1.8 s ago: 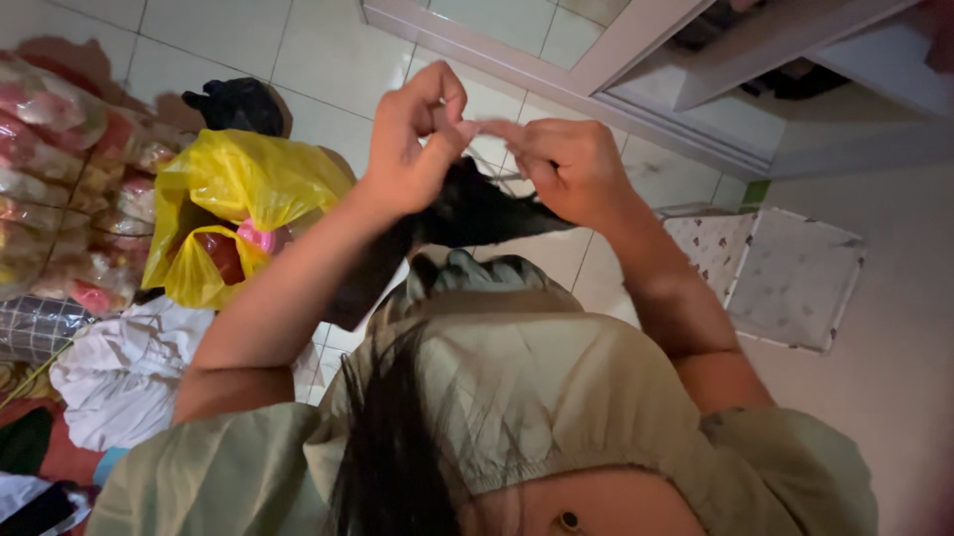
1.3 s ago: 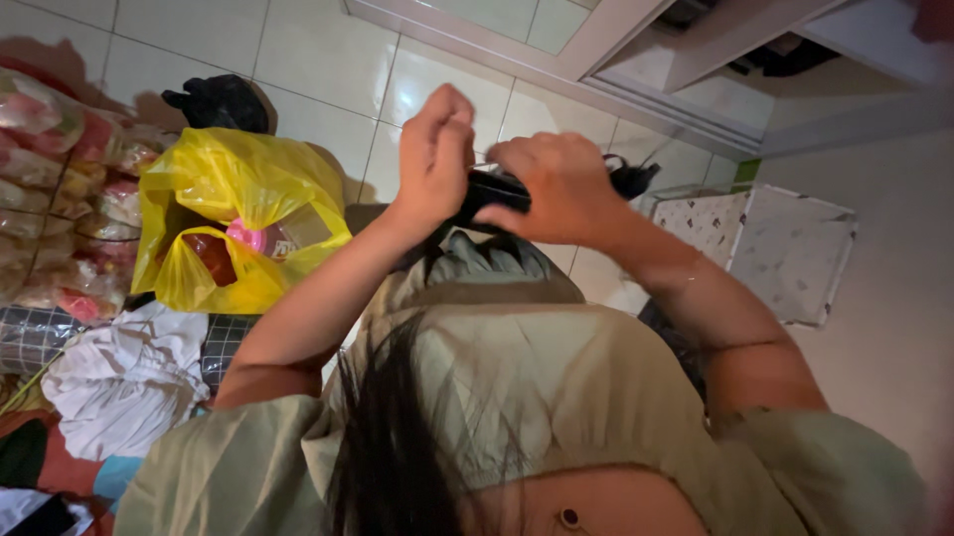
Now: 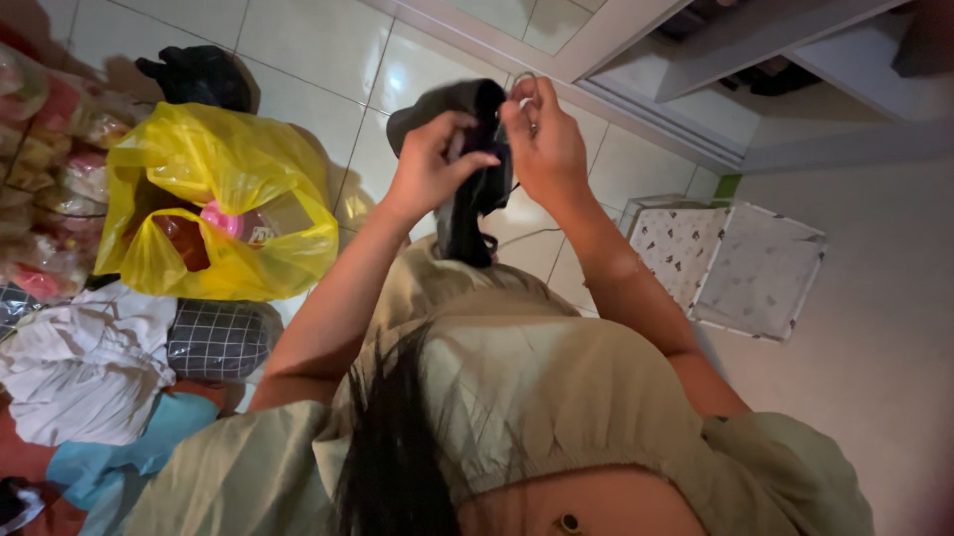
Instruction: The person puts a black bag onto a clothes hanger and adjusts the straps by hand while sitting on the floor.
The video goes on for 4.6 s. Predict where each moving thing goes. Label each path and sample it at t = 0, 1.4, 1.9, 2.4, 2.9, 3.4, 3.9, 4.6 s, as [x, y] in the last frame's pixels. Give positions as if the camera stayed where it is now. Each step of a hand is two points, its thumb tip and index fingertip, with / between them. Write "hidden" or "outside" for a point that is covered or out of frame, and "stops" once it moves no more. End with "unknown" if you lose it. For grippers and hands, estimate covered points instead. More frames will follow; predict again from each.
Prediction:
black fabric bag with straps: [474, 164] [481, 225] [462, 162] [458, 181] [426, 119] [482, 131] [541, 192] [525, 127]
metal wire clothes hanger: [510, 127] hidden hidden hidden [556, 73] [564, 24] [594, 105] [527, 24]
left hand: [491, 162]/[471, 130] [487, 161]/[487, 146] [478, 141]/[473, 117] [477, 120]/[452, 113] [312, 7]/outside outside [428, 133]/[439, 103] [313, 103]/[339, 89]
right hand: [506, 107]/[518, 105] [473, 173]/[472, 173] [492, 151]/[495, 146] [494, 120]/[504, 71] [625, 100]/[649, 42] [641, 71]/[631, 56] [724, 111]/[725, 112] [735, 78]/[800, 52]

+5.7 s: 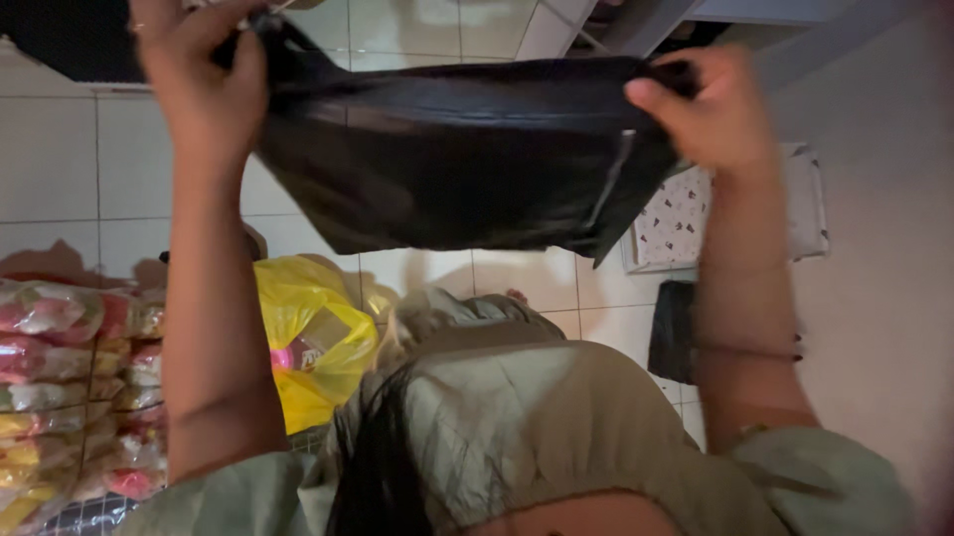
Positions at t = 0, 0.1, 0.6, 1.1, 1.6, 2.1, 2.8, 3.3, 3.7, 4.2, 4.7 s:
black fabric bag with straps: [455, 156] [465, 145] [470, 132] [471, 179] [490, 128] [530, 89] [395, 150] [495, 84] [512, 171] [522, 162] [525, 172]
metal wire clothes hanger: hidden hidden hidden [442, 84] hidden hidden [380, 47] [458, 24] [355, 90] [469, 204] [456, 200]
left hand: [238, 44]/[240, 5] [272, 45]/outside [427, 153]/[441, 97] [356, 176]/[388, 124] [327, 123]/[295, 55] [479, 111]/[480, 58] [524, 78]/[521, 64] [463, 139]/[411, 59] [559, 116]/[551, 33] [521, 124]/[538, 101] [553, 126]/[532, 101]
right hand: [625, 102]/[635, 96] [610, 96]/[620, 109] [459, 233]/[473, 163] [620, 116]/[635, 30] [664, 47]/[670, 48] outside/[762, 14] [691, 31]/[689, 23] outside [641, 28]/[651, 14] [737, 110]/[745, 108] [613, 106]/[633, 101]

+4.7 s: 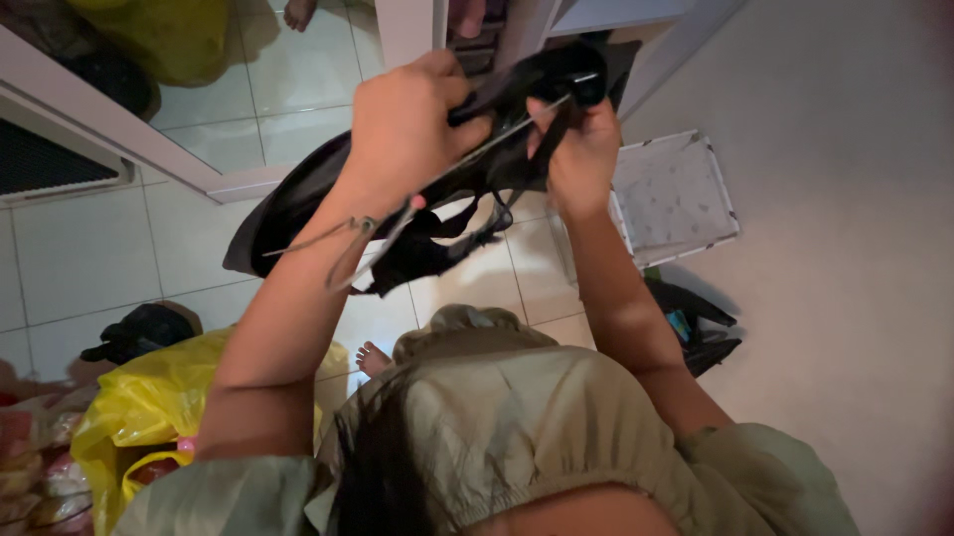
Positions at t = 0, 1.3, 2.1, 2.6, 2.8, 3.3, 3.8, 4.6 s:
black fabric bag with straps: [470, 171] [501, 194] [496, 193] [485, 191] [480, 192] [480, 176] [488, 170] [476, 217]
metal wire clothes hanger: [410, 205] [394, 219] [380, 212] [368, 183] [367, 188] [398, 206] [422, 217] [392, 189]
left hand: [485, 122]/[463, 104] [490, 159]/[483, 103] [490, 166]/[491, 88] [468, 158]/[481, 108] [482, 149]/[477, 100] [445, 164]/[431, 148] [484, 184]/[471, 173] [463, 203]/[447, 183]
right hand: [537, 103]/[553, 96] [531, 118]/[531, 109] [562, 126]/[546, 122] [549, 136]/[525, 116] [552, 130]/[524, 119] [563, 117]/[525, 127] [564, 113]/[529, 128] [537, 163]/[551, 123]

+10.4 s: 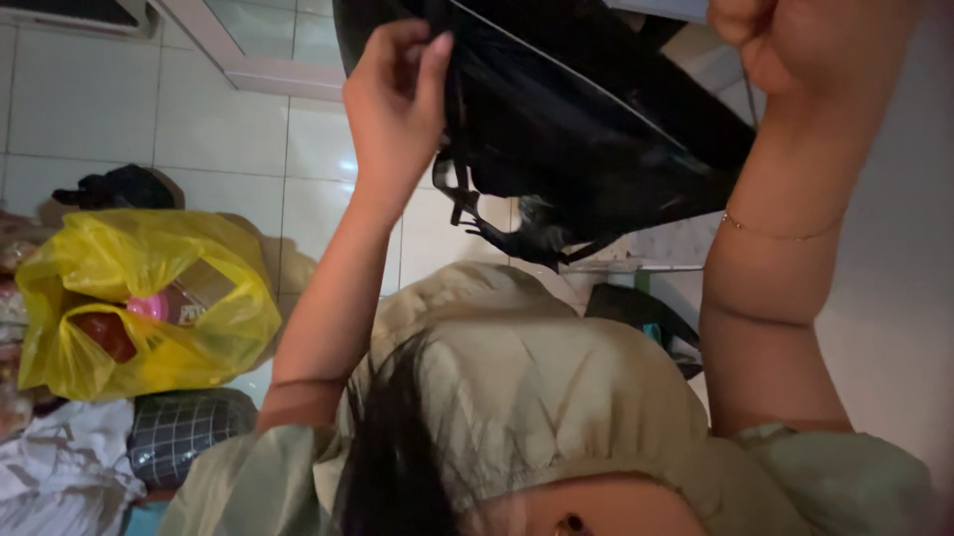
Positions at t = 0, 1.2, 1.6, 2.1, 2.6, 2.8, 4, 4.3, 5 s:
black fabric bag with straps: [559, 127] [575, 110] [548, 137] [560, 134] [500, 102] [523, 93] [481, 106] [480, 111] [518, 119]
metal wire clothes hanger: [574, 71] [576, 71] [564, 87] [560, 58] [496, 33] [513, 41] [440, 39] [433, 40] [492, 68]
left hand: [455, 41]/[427, 28] [481, 92]/[466, 61] [458, 67]/[431, 49] [430, 102]/[425, 38] [350, 72]/[356, 53] [348, 72]/[352, 57] [323, 86]/[315, 79] [319, 87]/[312, 78] [361, 106]/[358, 88]
right hand: outside/[737, 6] outside/[773, 41] outside/[795, 52] outside/[837, 37] [700, 45]/[715, 28] [623, 81]/[629, 54] [613, 87]/[606, 58] [619, 98]/[618, 94] [596, 140]/[599, 104]

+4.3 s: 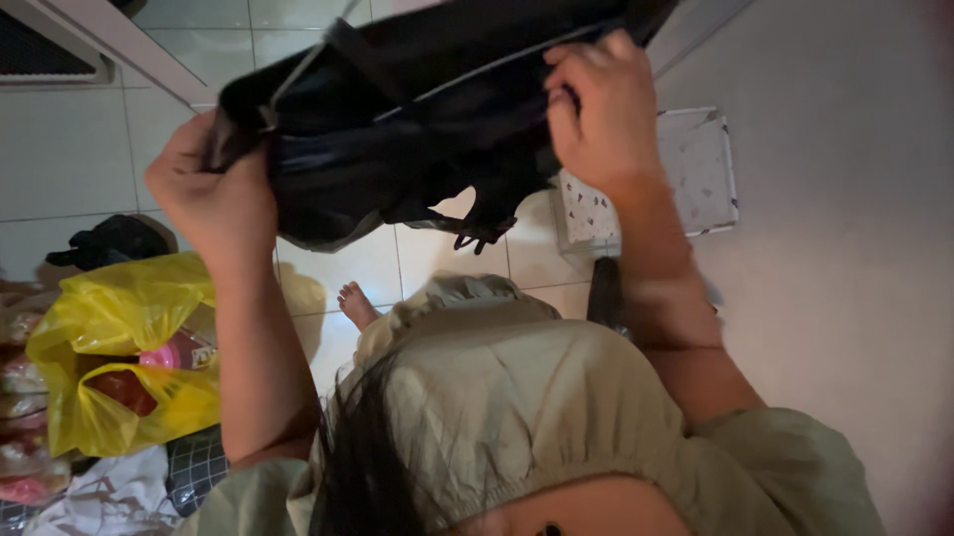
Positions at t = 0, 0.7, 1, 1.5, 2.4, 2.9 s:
black fabric bag with straps: [425, 127] [463, 129] [480, 149] [459, 177] [451, 168] [459, 146]
metal wire clothes hanger: [365, 63] [429, 83] [453, 106] [482, 138] [461, 112] [450, 84]
left hand: [258, 124]/[249, 116] [304, 137]/[298, 119] [332, 159]/[334, 139] [359, 170]/[365, 149] [359, 140]/[361, 174] [329, 141]/[310, 100]
right hand: [561, 95]/[560, 91] [544, 139]/[542, 104] [553, 124]/[554, 103] [508, 174]/[504, 165] [547, 118]/[566, 104] outside/[630, 30]

